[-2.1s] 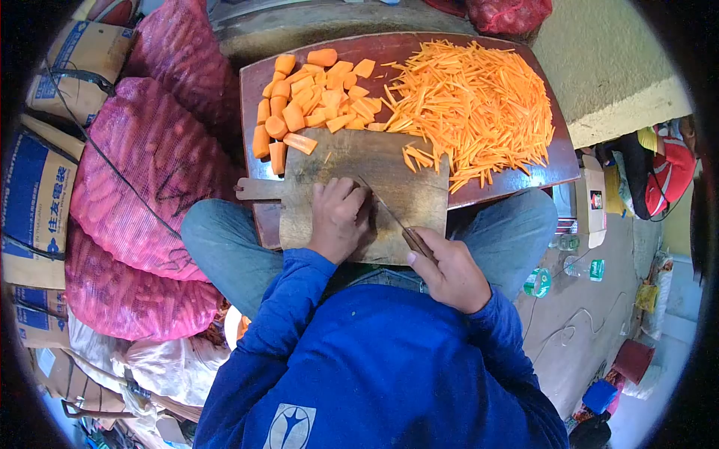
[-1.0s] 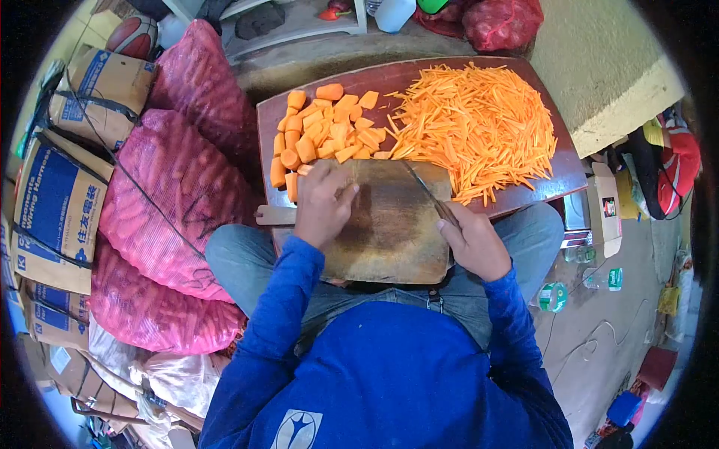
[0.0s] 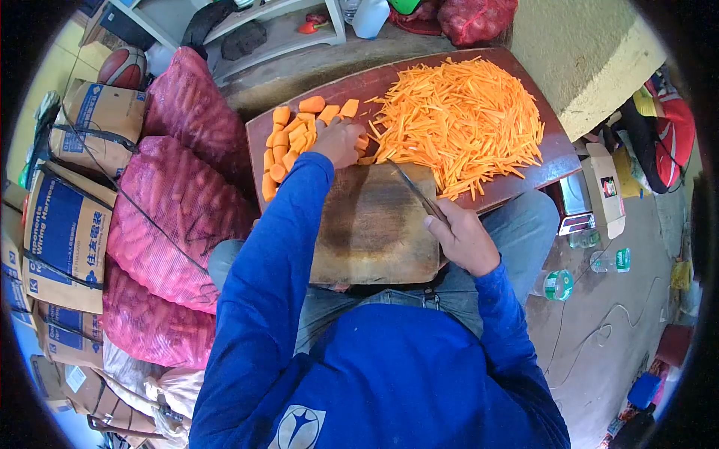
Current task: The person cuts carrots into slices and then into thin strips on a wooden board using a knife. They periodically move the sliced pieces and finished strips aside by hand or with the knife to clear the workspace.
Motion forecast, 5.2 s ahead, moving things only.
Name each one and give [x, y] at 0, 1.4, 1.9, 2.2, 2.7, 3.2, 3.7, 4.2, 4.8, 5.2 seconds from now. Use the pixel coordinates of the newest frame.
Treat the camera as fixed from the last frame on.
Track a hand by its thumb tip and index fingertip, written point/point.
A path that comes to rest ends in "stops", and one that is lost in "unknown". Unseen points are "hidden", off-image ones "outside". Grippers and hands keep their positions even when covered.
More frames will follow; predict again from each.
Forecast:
knife with wooden handle: [420, 195] [375, 235] [358, 226] [357, 229] [354, 226] [365, 223] [359, 253] [345, 246] stops
carrot slice: hidden [346, 217] [348, 218] [348, 220] [348, 222] [338, 235] stops
left hand: [347, 152]/[360, 136] [353, 239]/[353, 224] [353, 238]/[352, 223] [351, 239]/[351, 226] [350, 237]/[349, 223] [340, 241]/[333, 226] [343, 253]/[340, 235] [337, 253]/[335, 234] [336, 251]/[331, 234] [334, 251]/[329, 234]
right hand: [429, 219]/[436, 216] [388, 258]/[386, 235] [370, 248]/[371, 231] [370, 252]/[372, 234] [367, 253]/[368, 238] [382, 253]/[382, 236] [373, 284]/[373, 260] [360, 273]/[360, 252] [359, 266]/[356, 249] [358, 266]/[354, 248]

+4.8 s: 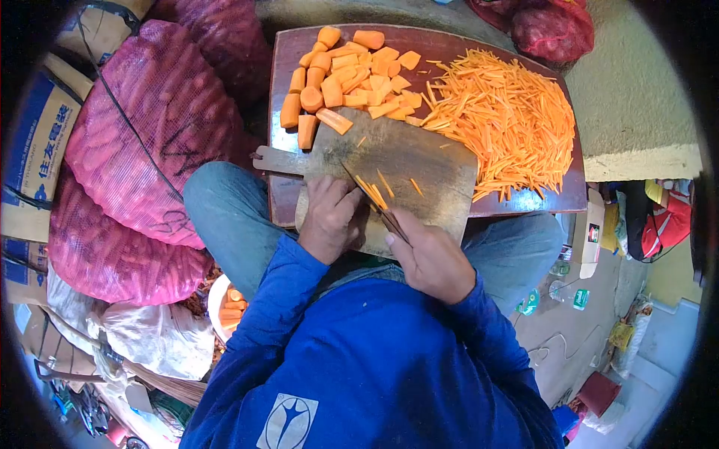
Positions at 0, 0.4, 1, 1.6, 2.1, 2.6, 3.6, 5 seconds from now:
knife with wooden handle: [379, 208] [381, 208] [381, 209] [397, 195] [448, 176] [488, 143] [451, 170] [438, 200]
carrot slice: hidden hidden hidden hidden hidden hidden [327, 95] [379, 184]
left hand: [358, 211]/[363, 192] [356, 211]/[360, 191] [357, 212]/[362, 193] [356, 202]/[356, 192] [350, 192]/[349, 189] [422, 180]/[422, 173] [345, 105]/[338, 78] [386, 191]/[378, 174]
right hand: [395, 240]/[393, 219] [395, 241]/[392, 218] [393, 240]/[394, 222] [410, 235]/[407, 215] [464, 211]/[465, 191] [487, 181]/[501, 157] [456, 209]/[464, 181] [451, 237]/[455, 208]

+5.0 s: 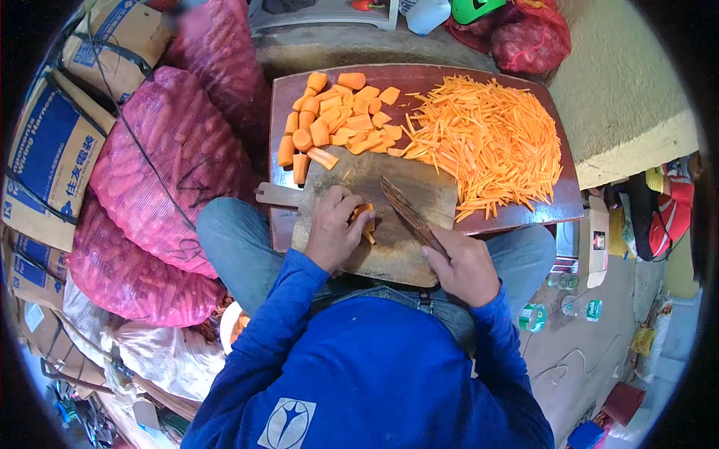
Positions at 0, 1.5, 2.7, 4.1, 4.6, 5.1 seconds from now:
knife with wooden handle: [412, 220] [387, 240] [373, 223] [367, 218] [362, 214] [370, 207]
left hand: [369, 217]/[361, 202] [362, 238]/[366, 223] [353, 234]/[359, 213] [351, 235]/[357, 210] [348, 235]/[353, 212] [342, 234]/[346, 218]
right hand: [427, 253]/[429, 226] [401, 276]/[403, 249] [386, 250]/[389, 239] [382, 244]/[384, 233] [378, 240]/[384, 232] [385, 232]/[388, 221]

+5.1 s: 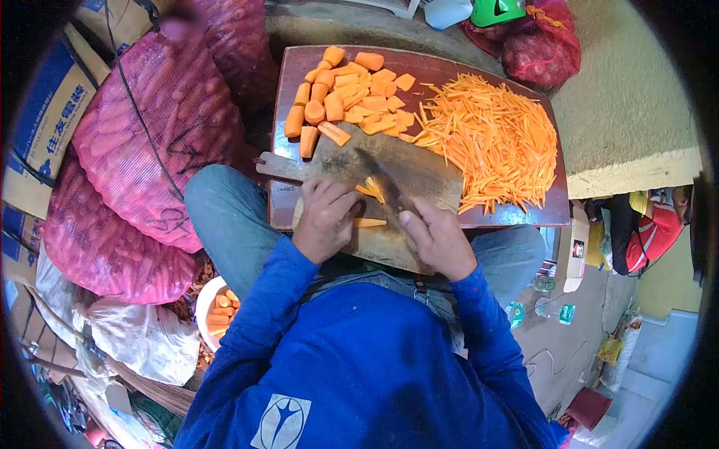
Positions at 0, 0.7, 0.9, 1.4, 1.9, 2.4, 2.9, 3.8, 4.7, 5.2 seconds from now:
knife with wooden handle: [388, 189] [443, 178] [393, 212] [377, 203] [377, 208] [379, 199] [390, 182] [506, 137] [487, 138] [498, 126]
narrow tapered carrot slice: [370, 222] [374, 209] [374, 208] [369, 205] [371, 207] [373, 210] [373, 202] hidden hidden hidden
left hand: [349, 214]/[357, 198] [352, 216]/[364, 200] [353, 217]/[365, 200] [355, 214]/[362, 197] [355, 218]/[360, 198] [355, 217]/[360, 197] [352, 204]/[352, 196] [352, 204]/[353, 200] [354, 202]/[357, 197] [438, 147]/[445, 132]
right hand: [402, 215]/[403, 205] [450, 204]/[452, 201] [411, 242]/[414, 235] [394, 233]/[397, 224] [391, 234]/[400, 231] [392, 225]/[396, 221] [404, 213]/[405, 212] [512, 148]/[511, 144] [505, 152]/[497, 158] [518, 145]/[502, 141]

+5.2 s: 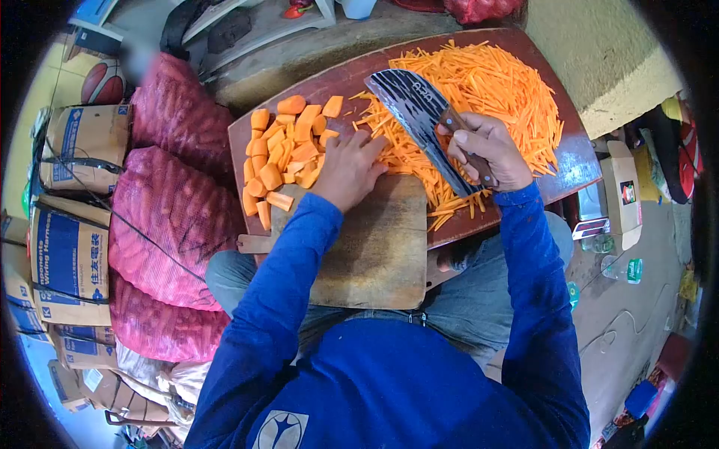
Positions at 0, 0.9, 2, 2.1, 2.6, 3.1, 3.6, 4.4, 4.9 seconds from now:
knife with wooden handle: [420, 118] [414, 117] [390, 157] [370, 182] [348, 250] [348, 265] [333, 256] [318, 250] [319, 256]
carrot slice: hidden hidden [334, 232] [334, 245] [333, 248] [338, 248] [332, 244] stops
left hand: [383, 166]/[383, 146] [326, 119]/[331, 98] [335, 233]/[330, 221] [335, 252]/[326, 240] [336, 269]/[331, 251] [334, 272]/[336, 251] [333, 271]/[333, 252] [334, 271]/[329, 258] [332, 271]/[326, 257]
right hand: [455, 129]/[440, 131] [447, 128]/[433, 130] [420, 166]/[412, 161] [404, 195]/[396, 185] [370, 286]/[372, 255] [370, 302]/[367, 270] [353, 287]/[350, 263] [342, 283]/[338, 258] [334, 285]/[332, 257]

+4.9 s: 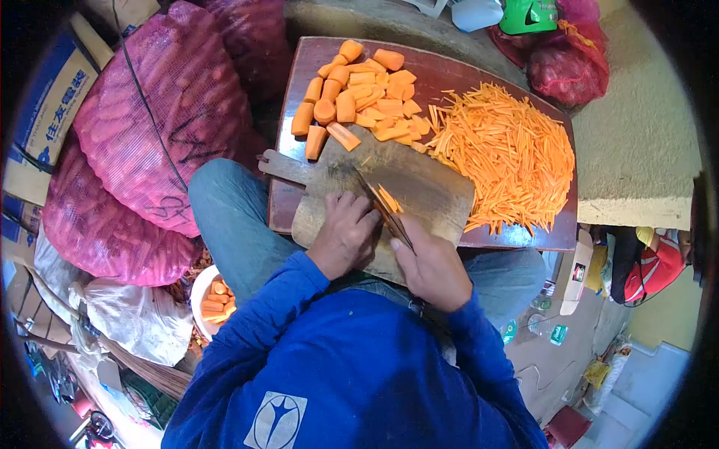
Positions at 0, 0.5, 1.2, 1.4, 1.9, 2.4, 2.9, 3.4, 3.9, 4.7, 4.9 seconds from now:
knife with wooden handle: [385, 212] [392, 231] [386, 218] [390, 238] [485, 166] [458, 186] [458, 188] [417, 225] [402, 226] [388, 216] [394, 228]
left hand: [372, 231]/[378, 215] [371, 235]/[376, 217] [372, 232]/[374, 220] [367, 223]/[364, 219] [374, 178]/[373, 169] [393, 119]/[396, 104] [403, 152]/[408, 148] [378, 231]/[389, 216] [382, 236]/[388, 219] [377, 233]/[381, 221] [374, 231]/[378, 218]
right hand: [393, 247]/[397, 218] [400, 260]/[400, 235] [395, 256]/[396, 227] [406, 274]/[406, 247] [487, 191]/[491, 177] [461, 216]/[466, 200] [459, 219]/[465, 201] [431, 262]/[431, 242] [409, 268]/[416, 243] [398, 254]/[403, 231] [404, 264]/[407, 243]

